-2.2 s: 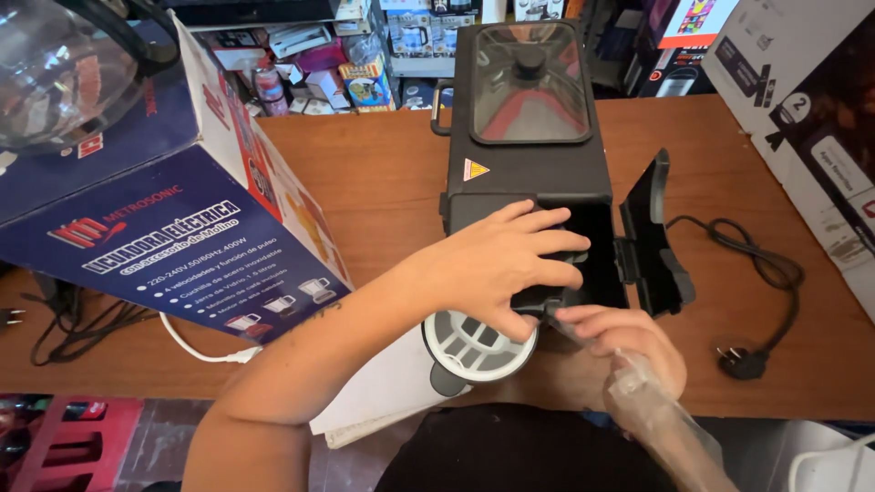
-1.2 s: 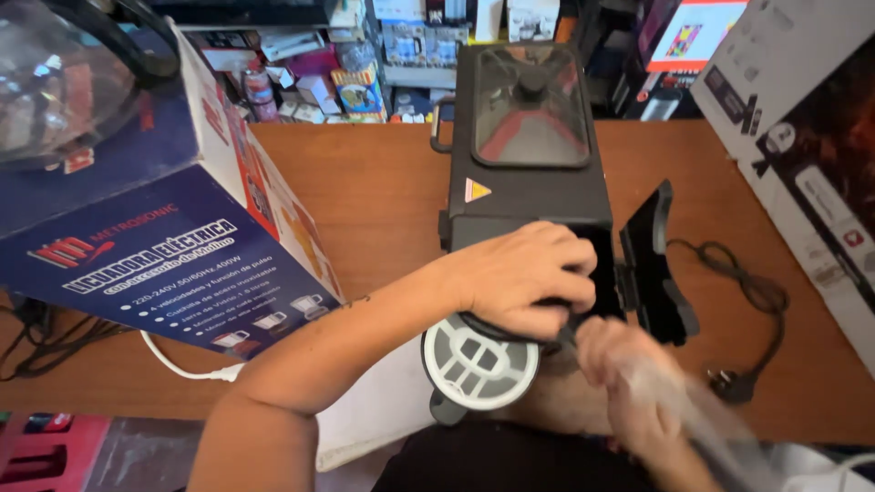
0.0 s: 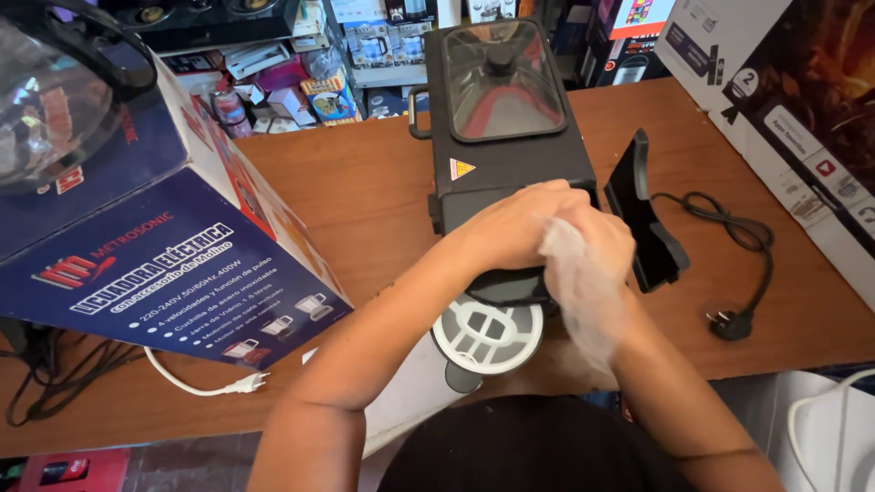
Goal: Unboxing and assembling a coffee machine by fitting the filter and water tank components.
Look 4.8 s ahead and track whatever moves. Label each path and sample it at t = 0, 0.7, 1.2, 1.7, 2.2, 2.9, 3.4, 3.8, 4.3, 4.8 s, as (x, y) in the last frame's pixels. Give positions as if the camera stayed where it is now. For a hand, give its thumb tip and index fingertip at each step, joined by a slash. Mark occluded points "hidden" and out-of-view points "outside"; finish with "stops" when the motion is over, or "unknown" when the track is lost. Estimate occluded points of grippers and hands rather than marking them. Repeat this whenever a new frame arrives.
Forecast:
clear plastic bag: (585, 301) (608, 349) (568, 348) (579, 323) (590, 342) (572, 413) (692, 321) (705, 261) stops
left hand: (584, 245)/(577, 238) (609, 249)/(571, 250) (619, 244)/(572, 252) (617, 248)/(577, 256) (616, 248)/(580, 254) (620, 250)/(587, 253) (614, 242)/(576, 251) (620, 247)/(580, 248) (628, 244)/(578, 248) (631, 235)/(583, 248)
right hand: (561, 223)/(569, 241) (596, 336)/(603, 292) (598, 331)/(580, 288) (584, 309)/(577, 289) (587, 312)/(570, 295) (545, 406)/(518, 394) (680, 328)/(705, 341) (643, 338)/(660, 314) (571, 304)/(586, 282) (584, 290)/(591, 271)

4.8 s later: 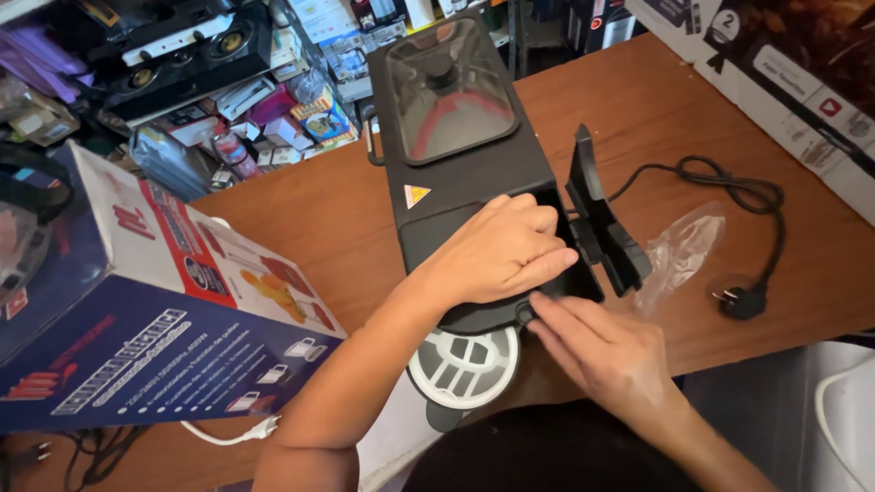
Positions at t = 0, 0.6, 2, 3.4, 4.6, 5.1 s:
left hand: (573, 255)/(533, 271) (575, 254)/(534, 269) (432, 248)/(438, 242) (470, 307)/(478, 303) (484, 336)/(465, 309) (483, 340)/(469, 313)
right hand: (535, 318)/(536, 300) (538, 299)/(547, 297) (551, 335)/(551, 312) (562, 331)/(560, 309) (541, 333)/(518, 325) (521, 320)/(526, 315)

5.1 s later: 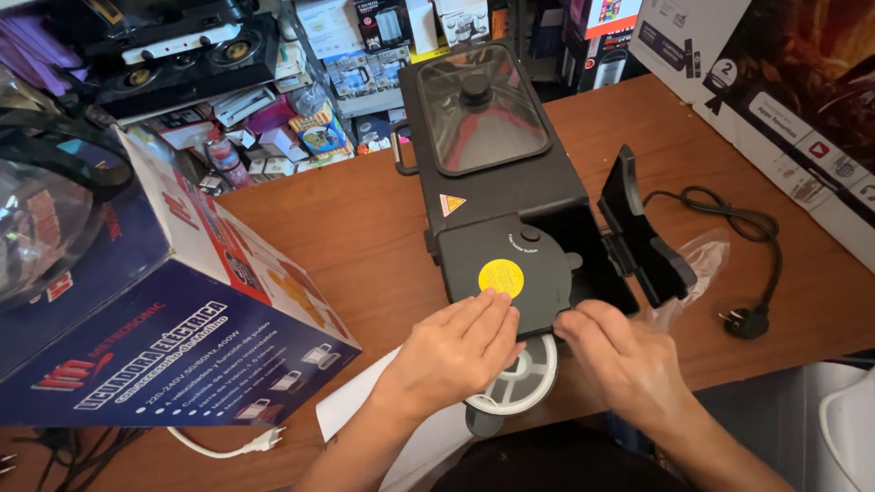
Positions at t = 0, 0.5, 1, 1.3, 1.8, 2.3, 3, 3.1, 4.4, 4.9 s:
round filter holder with white mesh filter: (517, 376) (517, 376) (517, 376) (517, 376) (517, 376) (517, 376) (517, 376) (517, 376) (537, 350) (504, 326)
left hand: (525, 343)/(512, 316) (523, 339)/(510, 315) (523, 339)/(511, 317) (521, 338)/(512, 314) (523, 339)/(511, 316) (522, 337)/(509, 315) (529, 336)/(515, 312) (529, 336)/(517, 312) (580, 419)/(531, 368) (470, 324)/(470, 318)
right hand: (560, 325)/(566, 320) (599, 302)/(580, 282) (581, 319)/(580, 305) (580, 307)/(580, 305) (595, 315)/(575, 303) (586, 311)/(568, 306) (590, 303)/(567, 301) (592, 309)/(562, 311) (594, 322)/(600, 294) (601, 318)/(611, 287)

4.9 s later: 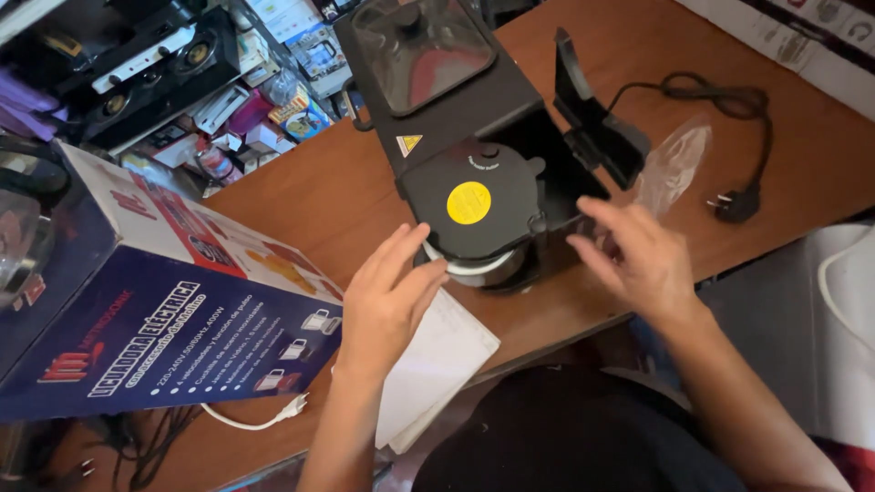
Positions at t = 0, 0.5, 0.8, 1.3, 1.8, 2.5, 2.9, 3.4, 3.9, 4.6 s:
black hinged water tank lid: (596, 115) (596, 115) (596, 115) (596, 115) (596, 115) (583, 143) (539, 151) (538, 164) (532, 164) (552, 178)
left hand: (443, 271)/(441, 265) (450, 284)/(448, 278) (450, 286)/(448, 278) (444, 280)/(445, 269) (478, 280)/(451, 246) (462, 224)/(469, 217) (498, 250)/(472, 211) (502, 259)/(472, 221) (501, 265)/(473, 232) (511, 268)/(482, 232)
right hand: (578, 239)/(581, 205) (534, 281)/(532, 244) (538, 296)/(534, 276) (605, 274)/(611, 267) (714, 195)/(670, 153) (617, 195)/(647, 177) (568, 226)/(550, 204) (545, 247)/(538, 212) (569, 203)/(561, 91) (497, 255)/(455, 156)

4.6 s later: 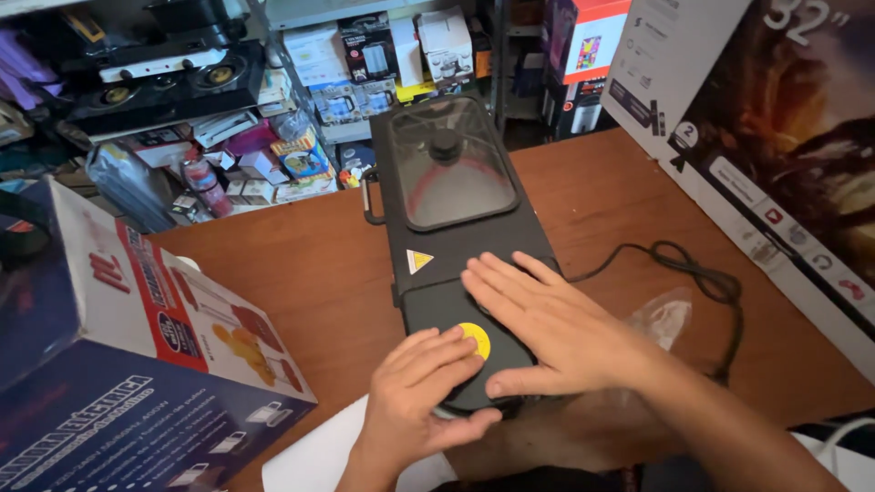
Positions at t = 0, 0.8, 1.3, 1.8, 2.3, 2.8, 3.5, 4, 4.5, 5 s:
black hinged water tank lid: (558, 328) (561, 333) (546, 299) (551, 306) (558, 307) stops
left hand: (500, 409)/(479, 364) (504, 401)/(481, 357) (506, 401)/(480, 354) (504, 393)/(479, 351) (505, 392)/(480, 354) (503, 393)/(480, 354) (495, 405)/(473, 354) (425, 416)/(399, 364) (421, 371)/(415, 346) (420, 361)/(414, 327)
right hand: (489, 393)/(468, 279) (484, 332)/(459, 250) (516, 438)/(492, 306) (540, 383)/(535, 364) (546, 363)/(546, 365) (555, 428)/(556, 394) (616, 438)/(589, 428) (596, 405)/(630, 368) (548, 395)/(564, 350) (544, 401)/(566, 355)

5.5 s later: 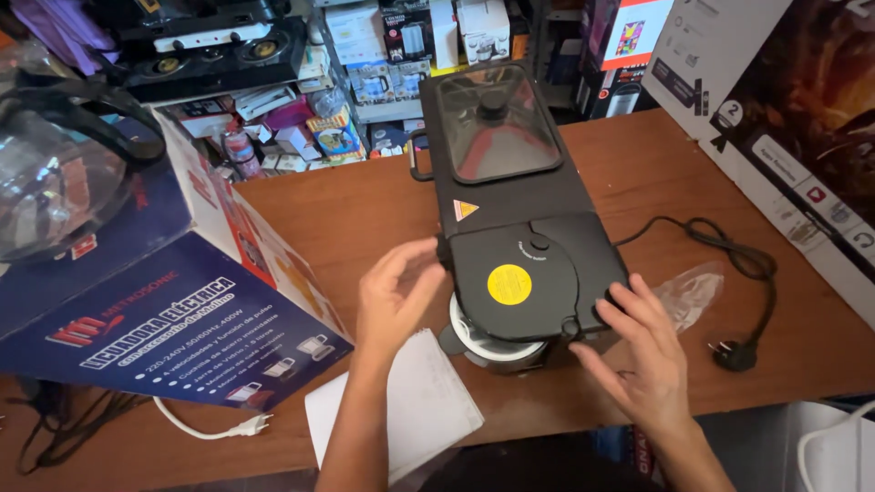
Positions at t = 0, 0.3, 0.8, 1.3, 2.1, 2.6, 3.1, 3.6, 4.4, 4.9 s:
left hand: (437, 270)/(436, 246) (475, 380)/(447, 284) (494, 342)/(459, 263) (488, 341)/(465, 252) (481, 354)/(437, 256) (481, 343)/(431, 248) (478, 349)/(435, 246) (482, 343)/(435, 245) (482, 342)/(435, 245) (483, 356)/(439, 253)
right hand: (576, 346)/(602, 305) (578, 345)/(601, 305) (580, 341)/(603, 301) (584, 346)/(605, 305) (565, 281)/(537, 244) (557, 278)/(531, 245) (562, 269)/(548, 221) (560, 273)/(533, 247) (568, 273)/(547, 233) (572, 269)/(546, 232)

